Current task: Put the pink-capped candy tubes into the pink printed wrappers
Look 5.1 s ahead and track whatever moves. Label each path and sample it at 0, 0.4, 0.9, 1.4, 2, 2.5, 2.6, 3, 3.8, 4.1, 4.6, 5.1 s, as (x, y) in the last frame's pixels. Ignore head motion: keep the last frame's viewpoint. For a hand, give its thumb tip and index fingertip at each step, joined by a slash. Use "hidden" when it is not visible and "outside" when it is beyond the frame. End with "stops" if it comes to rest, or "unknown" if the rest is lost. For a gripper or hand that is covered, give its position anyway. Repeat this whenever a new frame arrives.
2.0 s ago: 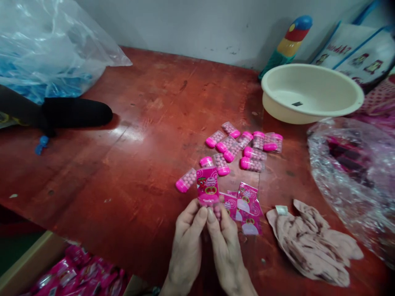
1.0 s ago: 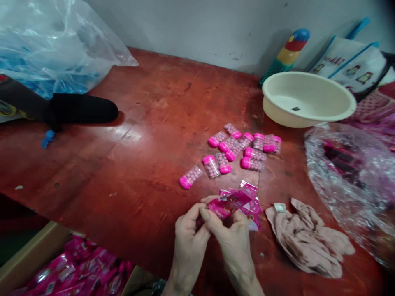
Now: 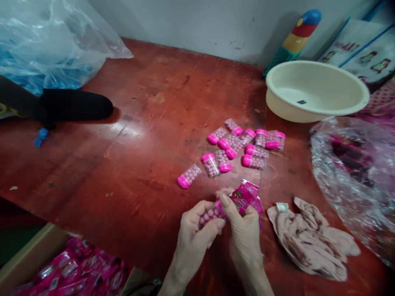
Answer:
pink-capped candy tube: (212, 214) (208, 205) (210, 210) (209, 206) (207, 212) (206, 211) (205, 210) (207, 210) (208, 207) (209, 205) stops
pink printed wrapper: (239, 199) (228, 190) (222, 185) (222, 186) (212, 184) (211, 183) (211, 182) (210, 182) (199, 185) (202, 180) stops
left hand: (221, 219)/(222, 219) (217, 208)/(218, 212) (208, 198)/(211, 193) (205, 200)/(211, 193) (199, 197)/(207, 198) (199, 196)/(199, 207) (197, 197)/(198, 207) (197, 195)/(203, 196) (203, 199)/(206, 200) (200, 202)/(204, 197) (197, 201)/(203, 200) (193, 196)/(198, 195)
right hand: (219, 196)/(218, 196) (218, 198)/(216, 204) (218, 198)/(212, 201) (211, 204)/(209, 198) (209, 203)/(202, 209) (207, 203)/(200, 210) (207, 205)/(199, 208) (209, 203)/(200, 205) (209, 215)/(203, 211) (212, 204)/(205, 212) (213, 202)/(207, 213) (213, 200)/(209, 215)

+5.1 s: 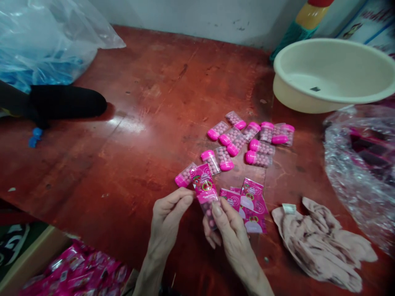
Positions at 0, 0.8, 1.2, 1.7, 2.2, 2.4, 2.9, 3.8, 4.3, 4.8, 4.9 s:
pink-capped candy tube: (211, 210) (206, 208) (199, 215) (194, 229) (196, 241) (202, 234) (192, 220) (204, 219) (204, 215) (208, 212) (206, 212)
pink printed wrapper: (203, 181) (199, 186) (209, 193) (226, 220) (233, 245) (235, 230) (206, 193) (200, 189) (200, 187) (212, 192) (208, 191)
left hand: (191, 198)/(197, 197) (204, 204)/(207, 193) (204, 216)/(205, 214) (200, 232)/(200, 224) (190, 251)/(210, 229) (201, 238)/(208, 220) (198, 224)/(190, 201) (207, 221)/(205, 200) (207, 217)/(204, 198) (211, 218)/(210, 198) (209, 219)/(208, 200)
right hand: (213, 204)/(208, 219) (214, 211)/(209, 207) (207, 208)/(204, 211) (207, 219)/(208, 218) (219, 254)/(213, 233) (215, 236)/(218, 210) (222, 226)/(211, 215) (220, 212)/(211, 207) (218, 206)/(209, 208) (220, 202)/(215, 197) (216, 203)/(211, 200)

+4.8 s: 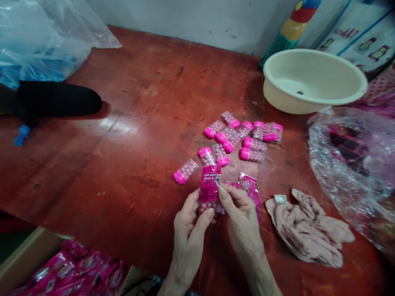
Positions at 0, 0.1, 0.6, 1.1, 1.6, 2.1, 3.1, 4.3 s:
pink-capped candy tube: (207, 203) (205, 203) (196, 206) (208, 194) (199, 205) (202, 204) (201, 198) (206, 199)
pink printed wrapper: (210, 183) (207, 183) (195, 184) (198, 177) (188, 191) (186, 195) (183, 188) (186, 177)
left hand: (211, 208)/(209, 190) (209, 209)/(207, 192) (201, 206)/(201, 194) (184, 193)/(179, 175) (184, 180)/(181, 178) (181, 180)/(178, 186) (189, 181)/(186, 184) (188, 190)/(192, 190)
right hand: (219, 192)/(213, 188) (215, 193)/(210, 190) (200, 202)/(199, 201) (210, 202)/(205, 197) (203, 219)/(199, 195) (206, 208)/(198, 193) (205, 209)/(202, 190) (202, 207)/(210, 189)

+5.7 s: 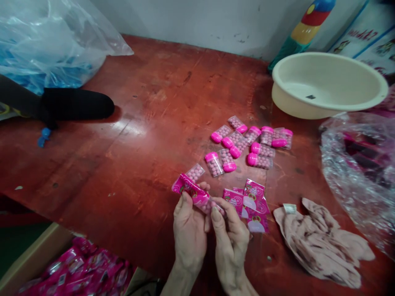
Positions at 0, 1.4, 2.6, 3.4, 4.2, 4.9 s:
pink-capped candy tube: (210, 206) (207, 208) (210, 199) (211, 212) (216, 207) (223, 211)
pink printed wrapper: (188, 189) (191, 186) (195, 178) (237, 195) (234, 189) (240, 198)
left hand: (189, 190)/(199, 186) (210, 200)/(217, 196) (210, 202)/(216, 192) (222, 218)/(222, 212) (220, 211)/(221, 198) (229, 214)/(223, 194)
right hand: (216, 212)/(211, 203) (206, 214)/(199, 209) (217, 213)/(210, 206) (218, 204)/(217, 201) (230, 200)/(225, 207) (220, 197)/(218, 208)

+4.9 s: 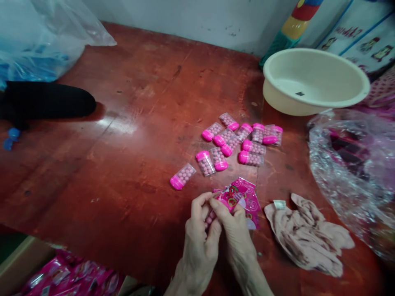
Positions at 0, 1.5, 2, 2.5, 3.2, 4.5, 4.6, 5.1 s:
pink-capped candy tube: (214, 212) (257, 265) (254, 241) (245, 239) (241, 227) (238, 214) (235, 212) (239, 215)
pink printed wrapper: (231, 197) (255, 215) (247, 195) (240, 196) (242, 192) (265, 199) (265, 200) (262, 210)
left hand: (220, 214)/(214, 195) (235, 231)/(237, 250) (233, 219)/(236, 239) (228, 224)/(232, 241) (244, 214)/(245, 211) (247, 215)/(245, 214) (246, 214)/(246, 209) (247, 213)/(242, 213)
right hand: (211, 198)/(209, 209) (262, 246)/(244, 262) (262, 233)/(245, 241) (266, 237)/(237, 231) (249, 226)/(235, 212) (264, 198)/(253, 201) (261, 206)/(256, 191) (266, 204)/(261, 205)

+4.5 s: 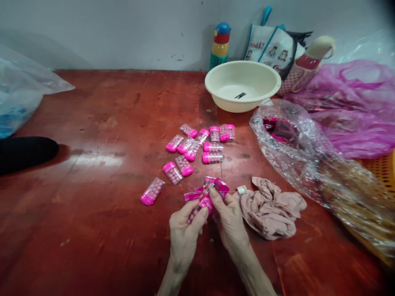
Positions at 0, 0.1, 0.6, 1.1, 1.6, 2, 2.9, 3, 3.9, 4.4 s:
pink-capped candy tube: (199, 211) (197, 210) (199, 212) (198, 216) (204, 212) (207, 215) (202, 204) (205, 205) (206, 201) (205, 197)
pink printed wrapper: (214, 191) (214, 192) (215, 201) (210, 210) (208, 206) (211, 207) (207, 182) (211, 181) (198, 181) (199, 179)
left hand: (206, 209)/(207, 209) (205, 208)/(208, 205) (204, 207)/(202, 209) (201, 210)/(201, 212) (195, 199)/(201, 210) (197, 200)/(203, 210) (205, 201)/(201, 196) (203, 200)/(203, 195) (194, 199)/(203, 194) (195, 200)/(199, 206)
right hand: (210, 190)/(207, 196) (208, 197)/(209, 186) (215, 194)/(215, 197) (208, 207)/(206, 212) (210, 200)/(207, 199) (209, 202)/(208, 205) (206, 195)/(203, 195) (209, 193)/(205, 195) (200, 206)/(197, 211) (201, 204)/(196, 206)

